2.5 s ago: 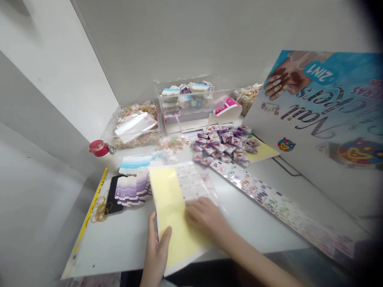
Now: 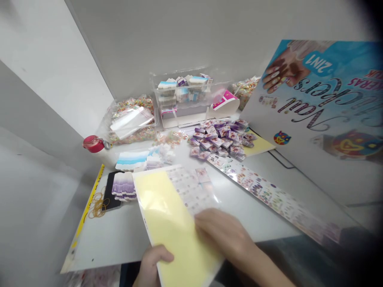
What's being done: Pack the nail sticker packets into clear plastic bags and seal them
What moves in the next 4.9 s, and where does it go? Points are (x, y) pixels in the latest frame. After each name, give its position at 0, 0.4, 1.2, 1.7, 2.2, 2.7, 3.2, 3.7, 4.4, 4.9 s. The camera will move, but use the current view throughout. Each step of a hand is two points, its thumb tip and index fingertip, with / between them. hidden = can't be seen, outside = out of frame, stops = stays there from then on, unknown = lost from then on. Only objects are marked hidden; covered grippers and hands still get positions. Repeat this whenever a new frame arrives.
yellow label backing sheet: (178, 223) (187, 219) (144, 150) (124, 118) stops
small white label sticker: (196, 207) (218, 194) (232, 209) (195, 205) (184, 188) (181, 182) (194, 202) hidden hidden hidden
clear bag filled with packets: (205, 186) (205, 186) (205, 186) (205, 186) (182, 190) (182, 190) (180, 189) (184, 188) stops
left hand: (171, 255)/(177, 242) (173, 247)/(178, 232) unknown
right hand: (202, 228)/(192, 226) (230, 192)/(228, 198) (241, 212)/(233, 203) (202, 204)/(198, 202) (190, 187)/(188, 180) (188, 181)/(184, 175) (199, 199)/(197, 190) (245, 202)/(247, 203) (227, 215)/(220, 216) unknown

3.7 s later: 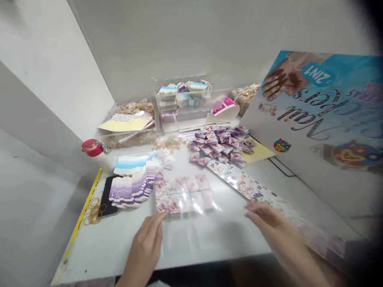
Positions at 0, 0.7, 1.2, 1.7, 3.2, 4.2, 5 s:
left hand: (161, 229)/(169, 215) (156, 236)/(162, 228) (152, 227)/(156, 225) (152, 216)/(154, 217) (148, 206)/(151, 212) (151, 206)/(154, 211) (155, 208)/(156, 205)
right hand: (246, 212)/(248, 213) (228, 225)/(220, 226) unknown

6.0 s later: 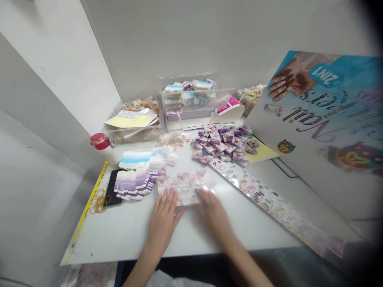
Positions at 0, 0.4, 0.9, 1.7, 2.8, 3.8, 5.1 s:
clear bag filled with packets: (185, 190) (192, 234) (193, 228) (189, 214) (188, 212) (187, 213) outside
left hand: (182, 211)/(179, 193) (175, 260)/(186, 249) (168, 222)/(171, 192) (187, 204)/(187, 210) (182, 205)/(184, 205) (162, 207)/(159, 197) outside
right hand: (202, 204)/(198, 191) (225, 258)/(219, 240) (272, 216)/(282, 204) (201, 202)/(201, 205) (200, 202)/(195, 187) (221, 207)/(221, 196) (298, 283)/(289, 281)

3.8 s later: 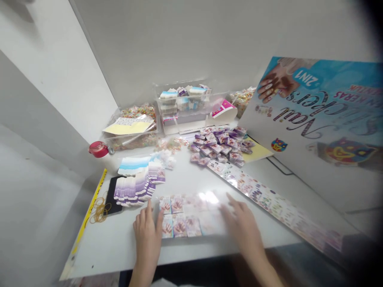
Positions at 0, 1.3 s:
clear bag filled with packets: (187, 216) outside
left hand: (162, 212)/(159, 202) outside
right hand: (220, 208)/(220, 197) (302, 282)/(294, 281)

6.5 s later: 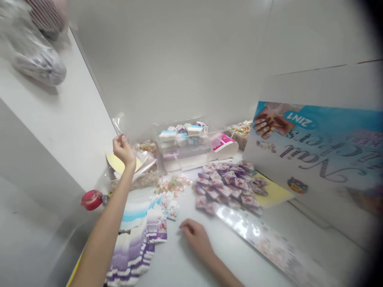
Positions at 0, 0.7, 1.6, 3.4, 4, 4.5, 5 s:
clear plastic bag: (119, 128) outside outside outside outside outside outside
purple nail sticker packet bundle: hidden hidden hidden (250, 199) (271, 208) (253, 203) (216, 268)
left hand: (123, 139)/(125, 135) outside/(205, 267) outside/(208, 279) (206, 271)/(206, 253) (206, 272)/(206, 254) (203, 270)/(206, 253) outside/(216, 265)
right hand: (186, 227)/(181, 230) outside/(210, 267) (236, 278)/(222, 272) (249, 203)/(251, 196) (274, 217)/(275, 213) (251, 207)/(256, 202) outside/(215, 280)

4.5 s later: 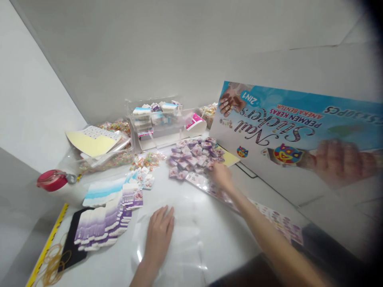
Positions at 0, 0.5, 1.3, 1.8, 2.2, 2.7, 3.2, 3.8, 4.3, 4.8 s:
clear plastic bag: (172, 242) (180, 247) (173, 257) (172, 256) (177, 249) (183, 242) (189, 240) (187, 240) (187, 239) (184, 248)
purple nail sticker packet bundle: (211, 168) (181, 216) (163, 215) (161, 212) (162, 211) (161, 209) (162, 209) (162, 210) (163, 209) (162, 212)
left hand: (171, 220)/(174, 209) (176, 228)/(180, 212) unknown
right hand: (210, 171)/(213, 168) (187, 228)/(180, 225) (168, 223)/(164, 212) (163, 218)/(166, 215) (195, 206)/(192, 205) (203, 167)/(201, 159) unknown

